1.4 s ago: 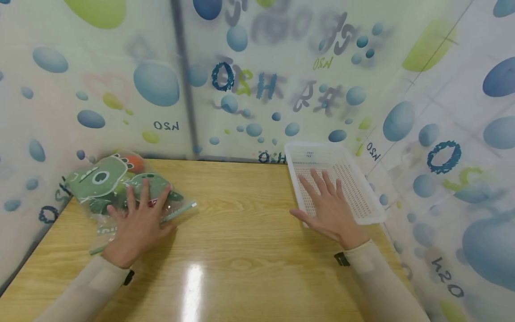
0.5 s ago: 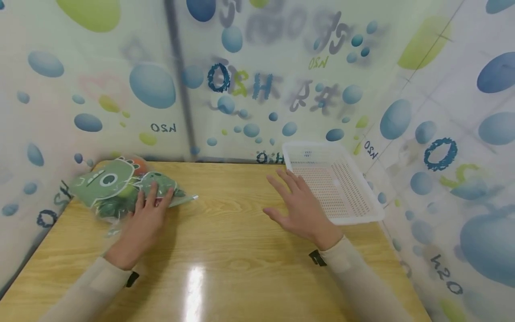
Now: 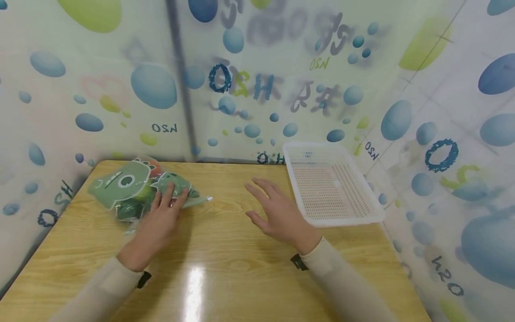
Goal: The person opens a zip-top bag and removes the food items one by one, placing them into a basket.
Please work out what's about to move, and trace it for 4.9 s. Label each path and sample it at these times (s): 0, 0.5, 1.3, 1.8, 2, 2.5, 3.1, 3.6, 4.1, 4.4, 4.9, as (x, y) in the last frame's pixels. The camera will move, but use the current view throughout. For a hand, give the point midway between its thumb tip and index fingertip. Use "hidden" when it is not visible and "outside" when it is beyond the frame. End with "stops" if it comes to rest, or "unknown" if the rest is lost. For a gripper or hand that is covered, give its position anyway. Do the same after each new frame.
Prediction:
zip-top bag with green dinosaur print: (143, 193) (158, 194) (187, 194) (211, 191) (212, 191) (206, 193) (207, 194) (205, 193) (205, 193) (206, 191) (208, 190)
left hand: (180, 201) (196, 202) (221, 204) (238, 207) (239, 208) (241, 210) (241, 210) (237, 210) (227, 211) (224, 210) (214, 211)
right hand: (242, 199) (226, 205) (235, 205) (249, 209) (250, 208) (241, 202) (241, 206) (239, 210) (244, 208) (240, 205) (248, 200)

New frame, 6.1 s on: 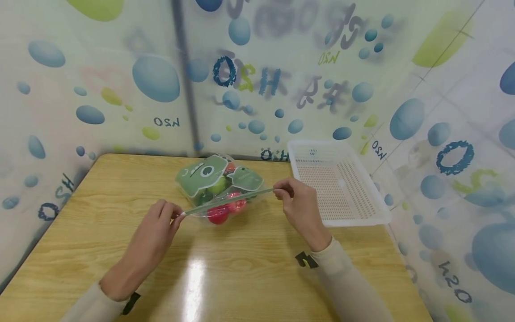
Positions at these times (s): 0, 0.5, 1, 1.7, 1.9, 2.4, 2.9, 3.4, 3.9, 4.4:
dark red round fruit: (217, 215) (217, 215) (217, 215) (217, 215) (217, 215) (217, 215) (217, 215) (222, 225) (220, 226) (226, 221)
left hand: (177, 217) (183, 219) (212, 218) (218, 207) (216, 200) (220, 198) (220, 195) (215, 201) stops
right hand: (271, 188) (272, 189) (269, 191) (268, 196) (266, 198) (267, 197) (238, 214) (216, 224) (214, 227) (219, 223)

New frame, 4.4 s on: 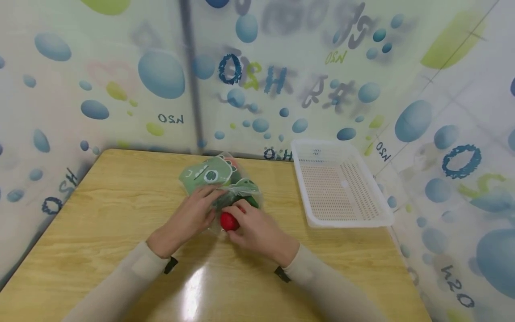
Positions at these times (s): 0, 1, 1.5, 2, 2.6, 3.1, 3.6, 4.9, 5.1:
dark red round fruit: (230, 220) (320, 181) (325, 207) (322, 215) stops
left hand: (216, 201) (219, 205) (219, 208) (219, 208) (220, 208) (221, 208) (221, 208) (219, 189) (218, 189)
right hand: (222, 221) (311, 180) (317, 207) (311, 204) (275, 196) (236, 215) stops

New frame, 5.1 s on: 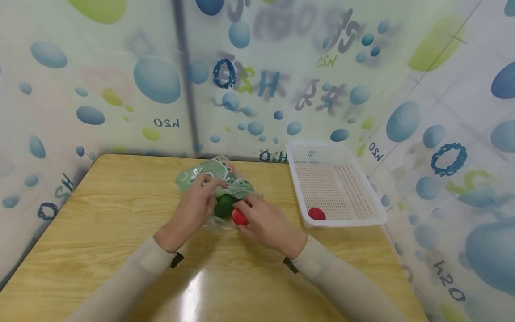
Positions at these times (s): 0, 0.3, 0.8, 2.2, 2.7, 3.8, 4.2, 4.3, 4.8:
bright red apple: (240, 216) (243, 209) (263, 185) (304, 167) (303, 178) stops
right hand: (231, 219) (234, 211) (254, 188) (301, 167) (298, 169) (262, 178) (228, 203) (224, 207) (221, 211)

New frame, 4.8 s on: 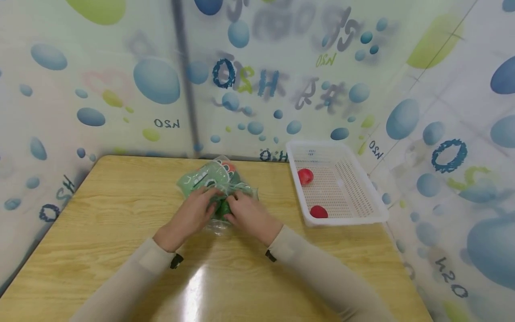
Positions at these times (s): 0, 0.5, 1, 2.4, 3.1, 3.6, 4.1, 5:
green avocado: (224, 208) (225, 211) (226, 213) (267, 200) (313, 174) (327, 174) (332, 181) (324, 183)
right hand: (222, 211) (220, 213) (220, 214) (258, 201) (305, 176) (323, 179) (325, 183) (311, 173)

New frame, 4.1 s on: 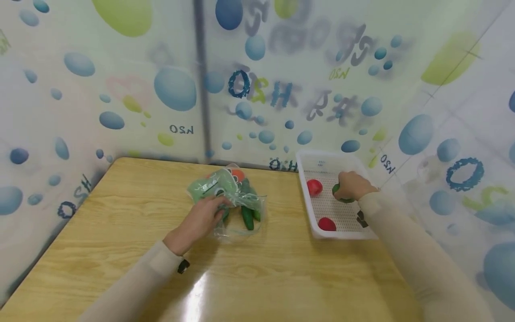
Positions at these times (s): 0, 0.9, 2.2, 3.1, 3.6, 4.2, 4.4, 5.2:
dark green round lime: (224, 215) (224, 215) (224, 215) (231, 218) (229, 219) (230, 221) (231, 222) (235, 218)
right hand: (335, 194) (321, 183) (242, 210) (227, 217) (226, 219) (226, 222) (227, 222) (229, 218)

